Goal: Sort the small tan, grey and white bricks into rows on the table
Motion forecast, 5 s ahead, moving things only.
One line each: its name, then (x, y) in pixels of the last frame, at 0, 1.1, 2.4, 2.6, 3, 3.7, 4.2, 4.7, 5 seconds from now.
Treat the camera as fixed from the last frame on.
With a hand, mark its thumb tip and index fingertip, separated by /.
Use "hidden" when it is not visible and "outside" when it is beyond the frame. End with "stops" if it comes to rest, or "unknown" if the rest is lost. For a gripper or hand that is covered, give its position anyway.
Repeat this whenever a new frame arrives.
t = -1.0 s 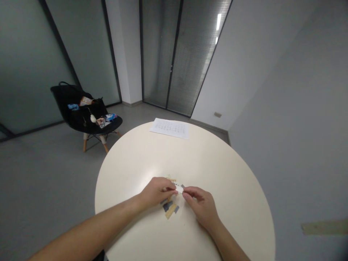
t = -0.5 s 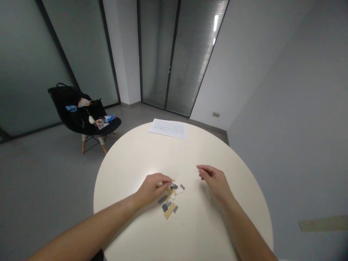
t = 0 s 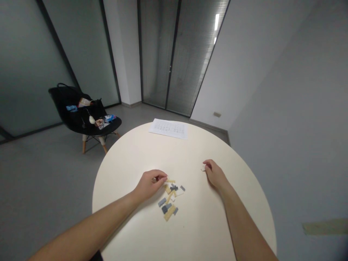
thin white brick: (180, 194) (180, 194) (180, 194) (181, 194) (181, 196) (172, 185) (199, 168) (206, 170) (204, 170)
left hand: (165, 178)/(167, 179) (165, 179)/(166, 181) (167, 181)/(168, 182) (167, 181)/(168, 182) (167, 182)/(168, 183) (171, 184)/(168, 181) (171, 182)/(168, 182) stops
right hand: (206, 166)/(203, 164) (199, 165)/(196, 162) (183, 196)/(181, 192) (183, 196)/(181, 194) (184, 198)/(186, 198) (175, 187)/(173, 187) (202, 168)/(201, 167) (209, 167)/(208, 166) (208, 168)/(207, 167)

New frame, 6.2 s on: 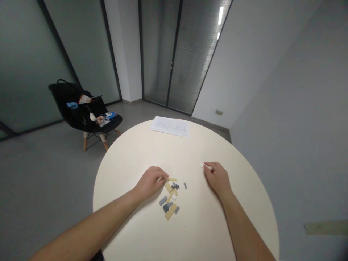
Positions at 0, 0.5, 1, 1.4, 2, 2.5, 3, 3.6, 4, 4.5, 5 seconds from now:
thin tan brick: (173, 179) (173, 183) (173, 184) (173, 185) (175, 180) (205, 174) (205, 175) (205, 175) (204, 172) hidden hidden
wide tan brick: (169, 188) (169, 188) (169, 188) (169, 188) (169, 188) (169, 188) (169, 188) (169, 188) (169, 188) (169, 188) (170, 195)
left hand: (164, 178)/(169, 178) (167, 181)/(169, 184) (169, 184)/(170, 186) (168, 184)/(169, 186) (171, 181)/(172, 183) (165, 178)/(166, 180) (165, 180)/(167, 182) (165, 181)/(166, 182) (164, 177)/(165, 180) (167, 184)/(169, 184) (168, 194)/(172, 196)
right hand: (205, 166)/(203, 164) (198, 172)/(194, 169) (190, 176)/(186, 176) (182, 182)/(179, 180) (178, 180)/(176, 181) (208, 170)/(206, 173) (205, 171)/(203, 171) (208, 170)/(205, 171) (205, 173)/(204, 173) (203, 172)/(202, 171) (201, 171)/(198, 170)

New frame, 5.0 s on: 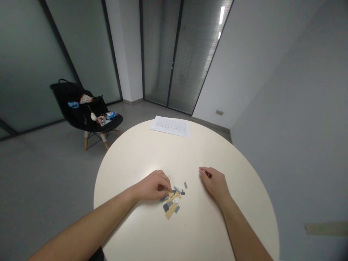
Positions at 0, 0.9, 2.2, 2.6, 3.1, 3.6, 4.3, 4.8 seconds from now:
wide tan brick: (170, 194) (172, 183) (203, 182) stops
left hand: (168, 193)/(172, 195) (169, 183)/(169, 182) (168, 180)/(168, 181) (168, 180)/(168, 182) (168, 180)/(168, 181) (167, 180)/(168, 181) (164, 178)/(167, 178) (160, 207)/(171, 197)
right hand: (201, 171)/(198, 170) (177, 185)/(174, 180) (207, 185)/(208, 188) (202, 182)/(205, 187) (203, 168)/(199, 162) (206, 168)/(203, 156) (205, 166)/(202, 159) (183, 195)/(182, 198)

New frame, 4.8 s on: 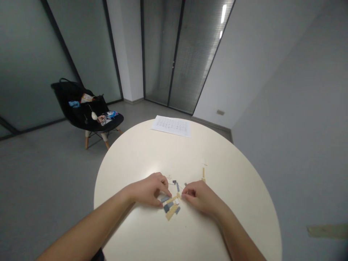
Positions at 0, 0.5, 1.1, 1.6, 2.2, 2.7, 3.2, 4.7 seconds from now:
long grey brick: (165, 199) (171, 192) (188, 189) (211, 189) (214, 184) (211, 184) (208, 184) hidden
left hand: (161, 209)/(172, 199) (170, 200)/(172, 188) (172, 197)/(175, 184) (170, 184)/(170, 182) (169, 184)/(169, 185) (168, 184)/(169, 186) (168, 185)/(169, 186) (167, 180)/(168, 181)
right hand: (184, 196)/(183, 199) (181, 195)/(181, 195) (192, 191)/(189, 190) (212, 192)/(209, 188) (213, 186)/(211, 181) (215, 182)/(211, 177) (211, 182)/(208, 176) (206, 182)/(203, 180)

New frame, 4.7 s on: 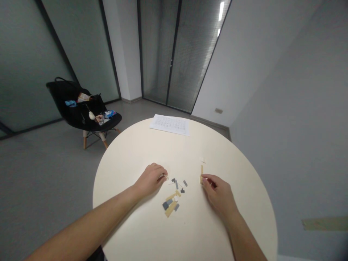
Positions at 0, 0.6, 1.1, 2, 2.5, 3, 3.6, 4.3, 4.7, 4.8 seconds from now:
small white brick: (166, 178) (174, 187) (209, 166) (214, 162) stops
thin white brick: hidden hidden hidden hidden hidden hidden (169, 176) (173, 179) (182, 172) (190, 167)
dark grey T-shaped brick: (173, 180) (173, 180) (173, 180) (173, 180) (173, 180) (174, 180) (173, 189) stops
left hand: (166, 178)/(167, 179) (173, 188)/(168, 191) (166, 181)/(167, 185) (166, 180)/(164, 182) (166, 179)/(164, 182) (172, 185)/(170, 184) (167, 177)/(168, 177) (170, 180)/(171, 182) (168, 175)/(170, 176) (168, 175)/(170, 176)
right hand: (204, 179)/(201, 177) (177, 192)/(172, 189) (213, 165)/(211, 166) (217, 163)/(217, 166) (217, 165)/(214, 161) (218, 164)/(216, 159) (216, 165)/(215, 160) (177, 182)/(174, 181) (188, 174)/(185, 174) (195, 170)/(193, 169)

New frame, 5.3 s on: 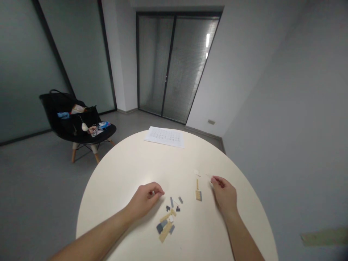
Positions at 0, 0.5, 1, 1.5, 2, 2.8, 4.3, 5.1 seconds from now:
thin white brick: (209, 180) (204, 177) (202, 176) (200, 176) hidden hidden hidden hidden
right hand: (212, 178)/(212, 178) (208, 178)/(207, 177) (205, 176)/(204, 176) (203, 177)/(200, 172) (200, 170)/(199, 173) (194, 173)/(193, 170) (200, 169)/(197, 170) (200, 174)/(200, 174)

